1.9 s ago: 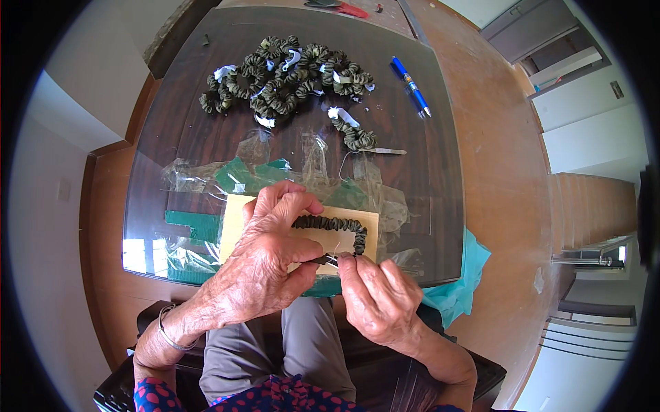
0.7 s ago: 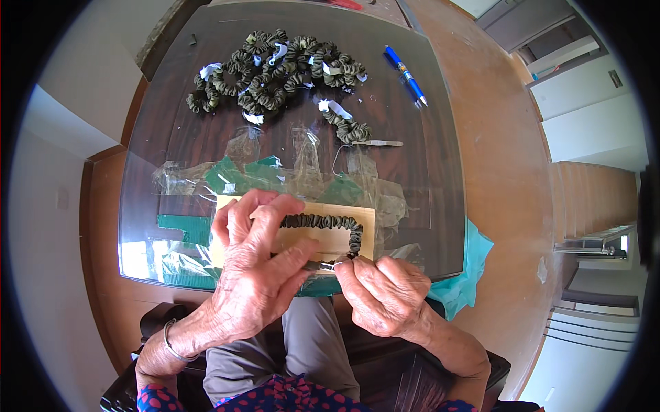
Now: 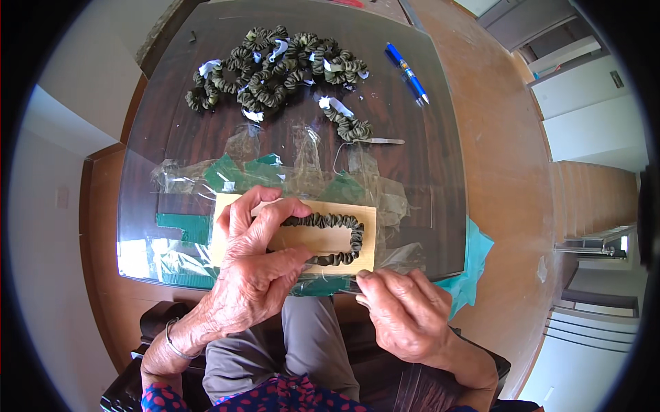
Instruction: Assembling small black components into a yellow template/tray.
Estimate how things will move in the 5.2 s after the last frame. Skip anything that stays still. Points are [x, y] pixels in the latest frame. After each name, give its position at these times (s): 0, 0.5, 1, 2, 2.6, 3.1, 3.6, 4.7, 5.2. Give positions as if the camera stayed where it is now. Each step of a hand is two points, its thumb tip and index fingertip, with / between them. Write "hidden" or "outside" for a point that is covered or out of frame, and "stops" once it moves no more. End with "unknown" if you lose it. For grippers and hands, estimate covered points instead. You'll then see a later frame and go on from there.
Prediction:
metal tweezers: [354, 285] [327, 262] [328, 260] [330, 265] [326, 261] [335, 263] [325, 265] [322, 269] [328, 271]
left hand: [298, 272]/[304, 257] [305, 279]/[307, 259] [293, 275]/[307, 253] [305, 282]/[313, 259] [296, 281]/[309, 257] [299, 280]/[309, 259] [298, 282]/[311, 262] [298, 287]/[302, 266] [310, 326]/[313, 309]
right hand: [364, 293]/[363, 274] [355, 275]/[346, 258] [349, 275]/[341, 260] [356, 280]/[342, 265] [350, 283]/[338, 262] [361, 273]/[347, 261] [354, 278]/[341, 262] [344, 284]/[335, 270] [347, 280]/[338, 271]

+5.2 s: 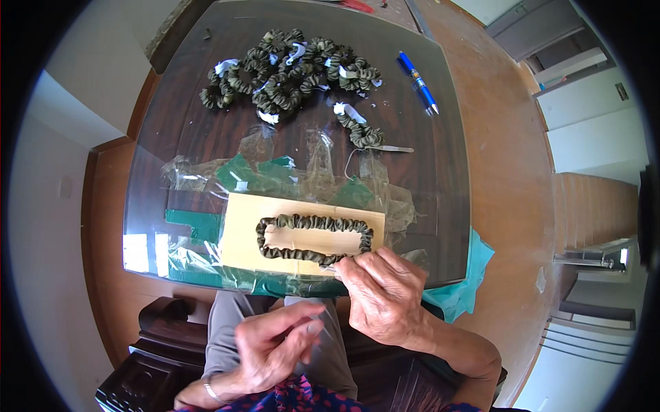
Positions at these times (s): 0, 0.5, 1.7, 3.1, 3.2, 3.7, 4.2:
metal tweezers: [331, 269] [370, 298] [343, 260] [345, 264] [350, 264] [366, 262] [350, 259]
left hand: [312, 323]/[314, 306] [330, 270]/[341, 245] [334, 266]/[354, 256] [354, 274]/[362, 252] [352, 276]/[362, 253] [345, 271]/[361, 256] [353, 266]/[367, 261]
right hand: [349, 278]/[340, 269] [383, 310]/[379, 289] [369, 281]/[352, 256] [366, 277]/[352, 253] [373, 272]/[357, 256] [386, 259]/[368, 248] [380, 269]/[357, 253]

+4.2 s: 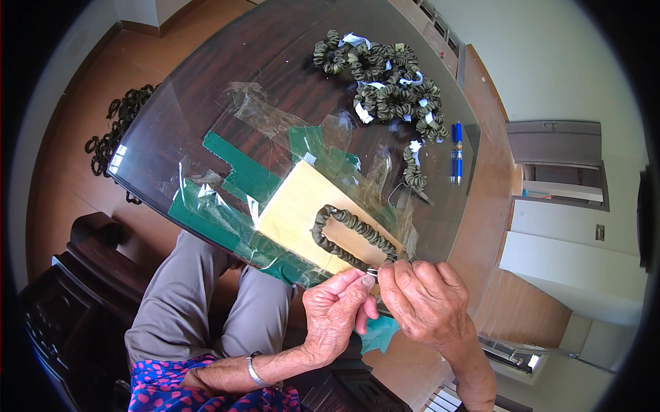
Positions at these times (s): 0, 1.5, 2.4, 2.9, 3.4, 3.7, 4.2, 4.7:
dark olive fabric scrunchie: [354, 239] [353, 246] [326, 237] outside outside outside outside [141, 406]
metal tweezers: [373, 273] [385, 243] [367, 238] outside outside outside outside outside
left hand: [366, 278]/[377, 278] [327, 236]/[343, 222] [330, 218]/[345, 206] outside unknown
right hand: [394, 290]/[388, 272] [371, 249]/[376, 232] [357, 247]/[364, 230] outside outside outside outside outside

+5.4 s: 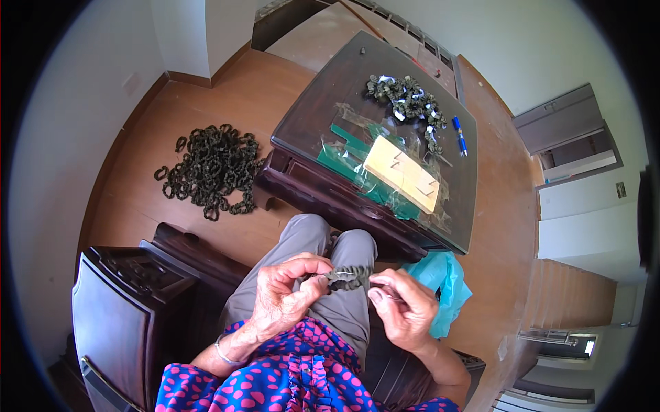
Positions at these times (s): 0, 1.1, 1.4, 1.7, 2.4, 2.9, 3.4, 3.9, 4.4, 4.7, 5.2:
dark olive fabric scrunchie: [343, 278] [321, 297] [323, 300] [324, 300] [327, 299] [326, 295] [327, 296] [325, 294] [326, 293] [321, 294] [320, 291]
metal tweezers: [379, 287] [368, 303] [351, 303] [349, 300] [352, 299] [353, 296] [352, 294] [351, 293] [348, 291] [348, 290] [339, 279]
left hand: [323, 281]/[332, 274] [317, 284]/[322, 270] [323, 293]/[325, 277] [326, 295]/[327, 279] [329, 292]/[329, 278] [326, 288]/[326, 274] [330, 290]/[331, 276] [329, 287]/[331, 275] [331, 288]/[334, 276] [334, 293]/[334, 277] [329, 283]/[332, 267]
right hand: [364, 291]/[371, 273] [365, 311]/[366, 282] [357, 310]/[357, 291] [364, 308]/[357, 292] [369, 308]/[361, 290] [368, 305]/[362, 286] [368, 304]/[361, 287] [367, 304]/[361, 287] [364, 303]/[359, 286] [354, 296]/[351, 287] [340, 286]/[343, 275]

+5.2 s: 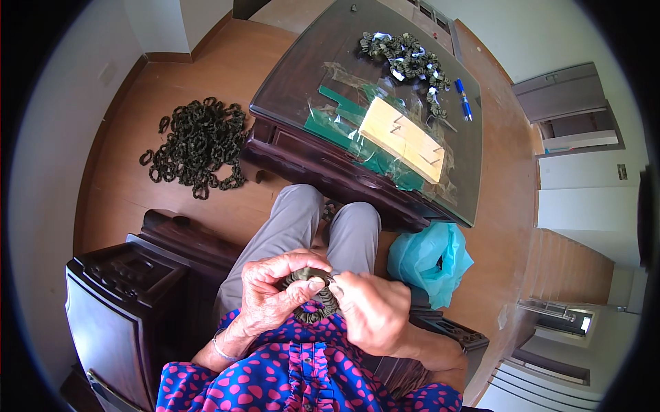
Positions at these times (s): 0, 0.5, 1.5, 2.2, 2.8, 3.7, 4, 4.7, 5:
dark olive fabric scrunchie: [311, 295] [304, 294] [311, 292] [312, 290] [314, 289] [316, 290] [309, 293] [299, 279] [301, 284]
metal tweezers: [333, 280] [331, 290] [333, 284] [333, 285] [336, 282] [336, 283] [334, 281] [319, 269] [321, 277]
left hand: [322, 285]/[324, 265] [306, 274]/[319, 260] [310, 277]/[320, 264] [311, 276]/[324, 263] [318, 281]/[327, 268] [319, 279]/[330, 267] [325, 287]/[328, 274] [296, 269]/[300, 246] [297, 274]/[305, 253]
right hand: [335, 288]/[338, 275] [338, 298]/[342, 281] [338, 294]/[340, 281] [340, 295]/[341, 281] [342, 294]/[344, 280] [345, 290]/[346, 279] [339, 286]/[334, 281] [329, 283]/[328, 263] [336, 290]/[333, 271]

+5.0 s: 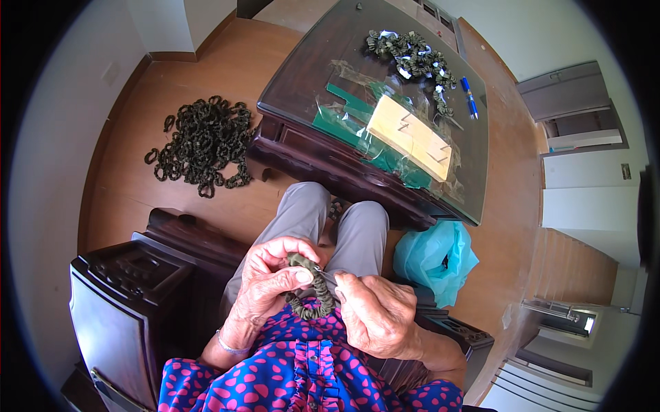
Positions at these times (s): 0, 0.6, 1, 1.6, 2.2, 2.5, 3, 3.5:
left hand: [305, 277]/[313, 255] [324, 282]/[325, 268] [296, 275]/[302, 250] [313, 281]/[317, 262] [309, 275]/[310, 255] [313, 281]/[316, 260] [315, 282]/[319, 264] [313, 287]/[313, 270]
right hand: [343, 293]/[341, 275] [333, 287]/[332, 270] [339, 294]/[338, 272] [335, 290]/[333, 272] [339, 286]/[335, 269] [339, 287]/[333, 268] [343, 291]/[336, 273] [323, 289]/[324, 271]

